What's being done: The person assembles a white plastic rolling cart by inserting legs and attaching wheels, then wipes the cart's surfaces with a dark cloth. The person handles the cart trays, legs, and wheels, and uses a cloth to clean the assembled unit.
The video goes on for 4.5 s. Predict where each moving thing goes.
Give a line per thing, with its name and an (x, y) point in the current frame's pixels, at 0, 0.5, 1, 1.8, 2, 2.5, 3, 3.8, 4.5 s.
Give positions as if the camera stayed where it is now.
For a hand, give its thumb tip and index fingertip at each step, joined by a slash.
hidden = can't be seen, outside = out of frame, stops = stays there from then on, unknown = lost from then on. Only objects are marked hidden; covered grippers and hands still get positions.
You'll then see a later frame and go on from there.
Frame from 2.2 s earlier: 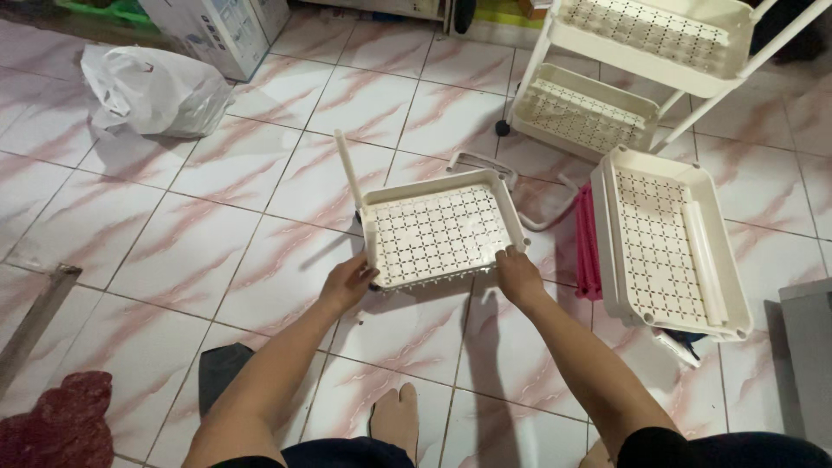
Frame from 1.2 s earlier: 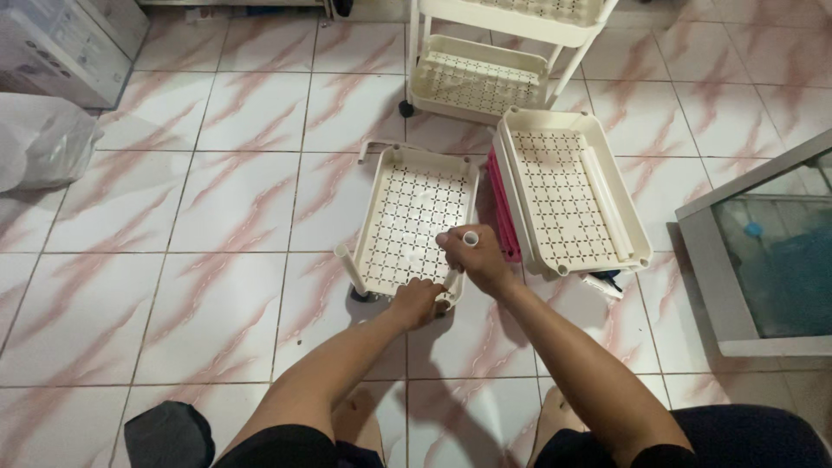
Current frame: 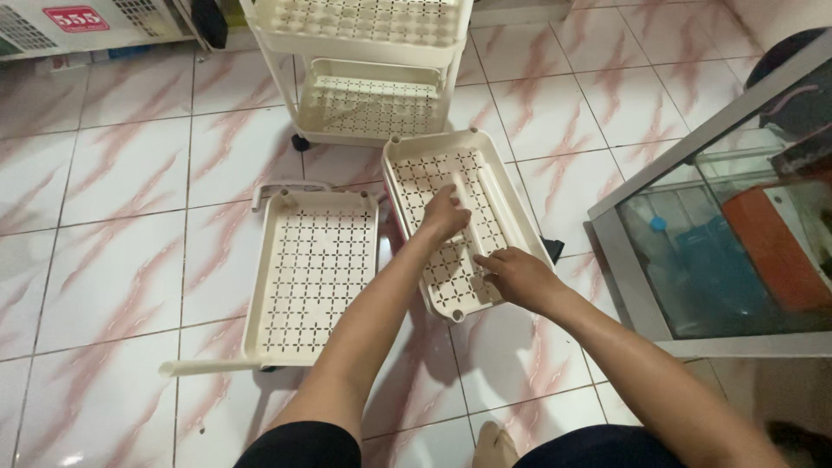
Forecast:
cream perforated tray with wheels: (315, 277) (315, 277) (322, 275) (344, 256) (325, 252) (299, 245) (309, 245) (310, 261) (310, 261)
white plastic cart leg: (468, 221) (485, 215) (495, 210) stops
white plastic cart leg: (208, 368) (208, 368) (225, 351) (245, 330) (250, 329) (255, 330) (244, 310) (425, 224) (475, 216)
left hand: (469, 213)/(454, 186) (477, 221)/(471, 205) (290, 209)/(291, 205) (299, 349)/(299, 342) (302, 344)/(307, 340) (312, 340)/(316, 337) (303, 342)/(311, 336) (373, 180)/(368, 159) (483, 233)/(473, 218)
right hand: (487, 281)/(475, 259) (492, 274)/(492, 268) (332, 317)/(324, 291) (238, 309)/(261, 324) (245, 316)/(265, 332) (246, 308)/(271, 317) (240, 322)/(271, 312) (477, 282)/(486, 267) (486, 273)/(500, 268)

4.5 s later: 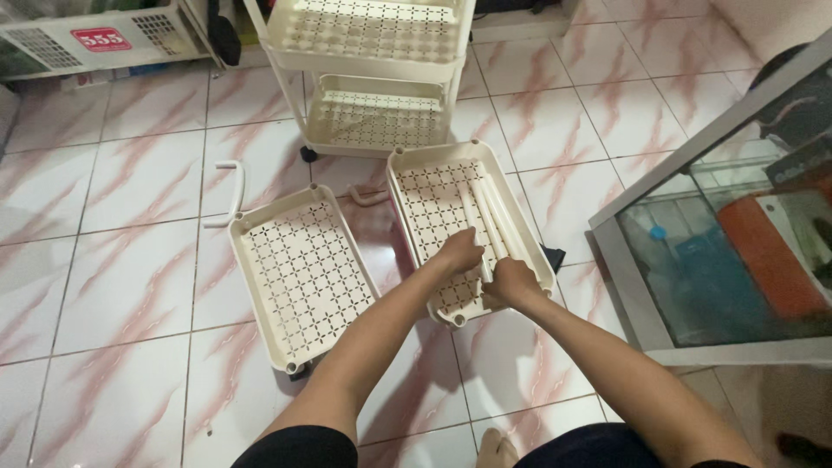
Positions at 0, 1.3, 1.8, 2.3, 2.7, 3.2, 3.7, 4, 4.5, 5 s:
cream perforated tray with wheels: (304, 277) (303, 265) (252, 268) (292, 295) (302, 307) (301, 307) (291, 297) stops
white U-shaped handle: (238, 194) (238, 194) (238, 194) (238, 194) (238, 194) (238, 194) (238, 194) (238, 194) (238, 183) (294, 168)
left hand: (483, 249)/(473, 233) (344, 341)/(342, 322) (289, 292)/(286, 284) (323, 361)/(334, 352) (334, 390)/(340, 382) (271, 298)/(262, 285) (234, 221)/(224, 216) (242, 213)/(229, 203) (244, 217)/(242, 211) (259, 231)/(262, 223)
right hand: (485, 291)/(500, 285) (376, 306)/(386, 278) (352, 285)/(353, 257) (367, 307)/(367, 294) (392, 325)/(390, 314) (349, 278)/(350, 264) (322, 206)/(317, 180) (326, 195)/(322, 167) (323, 202)/(324, 180) (324, 158)/(332, 133)

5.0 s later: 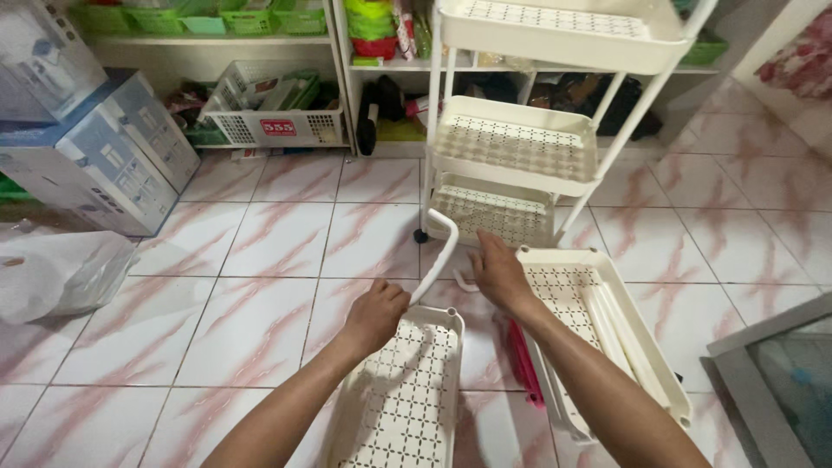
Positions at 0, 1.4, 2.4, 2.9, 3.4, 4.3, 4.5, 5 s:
cream perforated tray with wheels: (403, 394) (403, 394) (403, 394) (406, 393) (418, 400) (417, 292) (454, 294) (482, 320)
white U-shaped handle: (441, 257) (607, 333) (587, 364) stops
dark cloth with blue trim: (661, 432) (661, 432) (622, 455) outside stops
small white spray bottle: (655, 442) (655, 442) outside (513, 433) (455, 391) (481, 284) (482, 275) (477, 266)
left hand: (400, 310)/(405, 304) (639, 372)/(631, 355) outside (407, 403)/(402, 394) (372, 404)/(352, 402) (365, 299)/(354, 290) (390, 300)/(386, 282) (418, 290)/(419, 295)
right hand: (471, 253)/(480, 231) (682, 374)/(676, 365) outside (518, 441)/(514, 418) (460, 388)/(459, 379) (481, 270)/(469, 295) (488, 256)/(473, 286) (479, 258)/(478, 284)

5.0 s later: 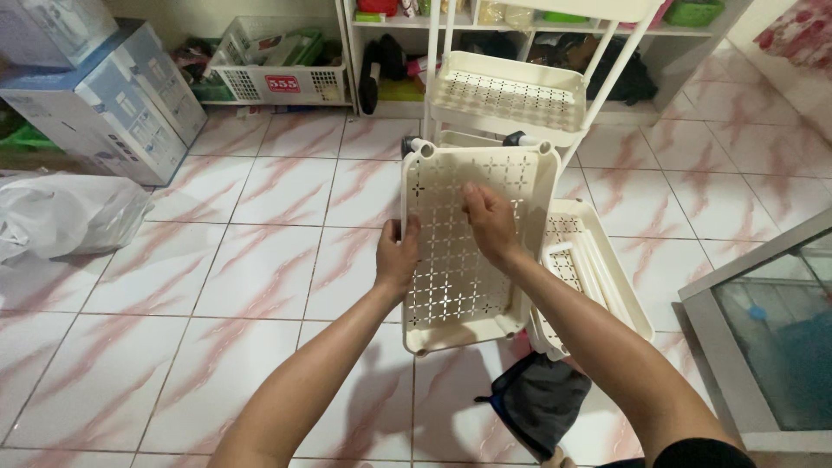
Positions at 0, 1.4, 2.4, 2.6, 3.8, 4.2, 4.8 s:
cream perforated tray with wheels: (471, 247) (466, 234) (448, 218) (443, 212) (420, 192) stops
small white spray bottle: (468, 202) (523, 208) (519, 229) (519, 237) (518, 280) (504, 298) (472, 290)
left hand: (415, 216)/(416, 226) (390, 212)/(406, 223) (374, 205)/(389, 219) (369, 203)/(384, 220) (347, 194)/(369, 207) (346, 192)/(375, 198) (389, 208)/(368, 209)
right hand: (470, 187)/(468, 212) (538, 183)/(519, 200) (527, 210)/(514, 229) (524, 215)/(516, 235) (522, 261)/(516, 280) (502, 280)/(501, 303) (467, 271)/(466, 293)

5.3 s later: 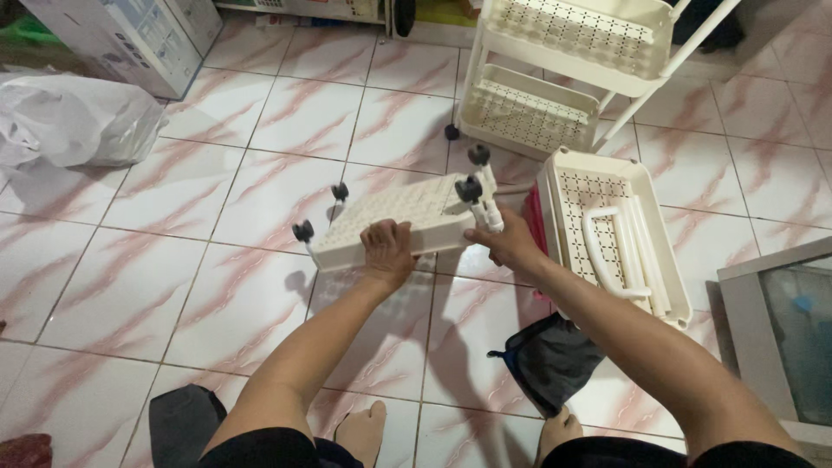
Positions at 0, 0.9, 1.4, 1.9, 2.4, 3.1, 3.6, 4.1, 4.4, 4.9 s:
cream perforated tray with wheels: (397, 221) (403, 232) (406, 148) (414, 128) (487, 156) (521, 199) (511, 185) (506, 167) (500, 165) (490, 156)
small white spray bottle: (491, 217) (493, 239) (513, 213) (496, 235) (477, 252) (470, 184) (464, 224) (462, 275) (474, 284) (530, 262)
left hand: (414, 245)/(408, 228) (413, 278)/(425, 240) (398, 184)/(379, 141) (360, 151)/(362, 130) (414, 172)/(416, 152) (430, 161)/(458, 173) (422, 156)/(444, 160) (413, 142)/(444, 150) (407, 142)/(437, 146) (401, 139)/(428, 141)
right hand: (468, 232)/(479, 216) (471, 249)/(486, 245) (508, 194)/(499, 209) (500, 244)/(499, 204) (468, 233)/(470, 244) (480, 149)/(464, 181) (466, 201)/(459, 229) (456, 252)/(465, 283) (466, 261)/(475, 291) (529, 242)/(529, 272)

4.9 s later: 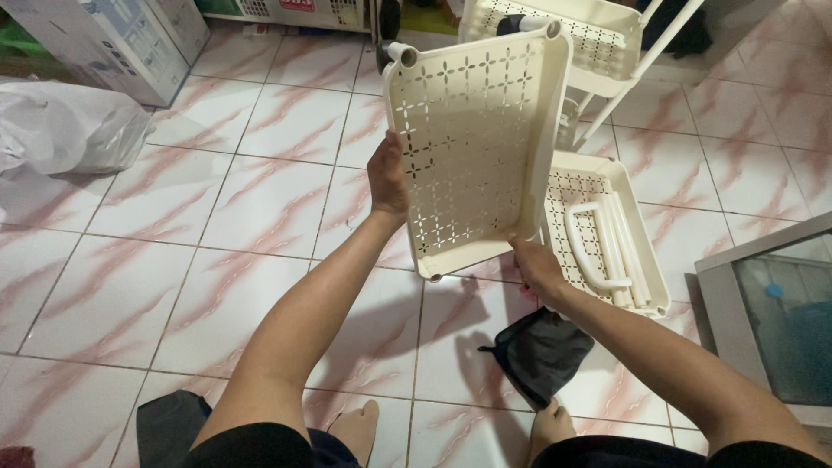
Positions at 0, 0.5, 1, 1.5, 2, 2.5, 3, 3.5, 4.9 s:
cream perforated tray with wheels: (476, 153) (477, 165) (478, 187) (474, 178) (479, 188) (489, 201) (472, 177) (448, 160) (393, 219)
small white spray bottle: (517, 257) (494, 231) (546, 184) (545, 186) (542, 177) (495, 170) (462, 262) (513, 252) (477, 249)
left hand: (389, 138)/(415, 141) (398, 143)/(416, 153) (405, 156)/(420, 168) (404, 152)/(419, 165) (410, 157)/(422, 175) (425, 163)/(434, 184) (402, 151)/(418, 166) (386, 141)/(400, 162) (344, 217)/(345, 235)
right hand: (516, 238)/(517, 268) (498, 207)/(490, 235) (560, 160)/(539, 186) (559, 160)/(546, 184) (554, 152)/(535, 175) (505, 145)/(488, 170) (458, 245)/(467, 272) (512, 236)/(514, 259) (472, 263)/(474, 248)

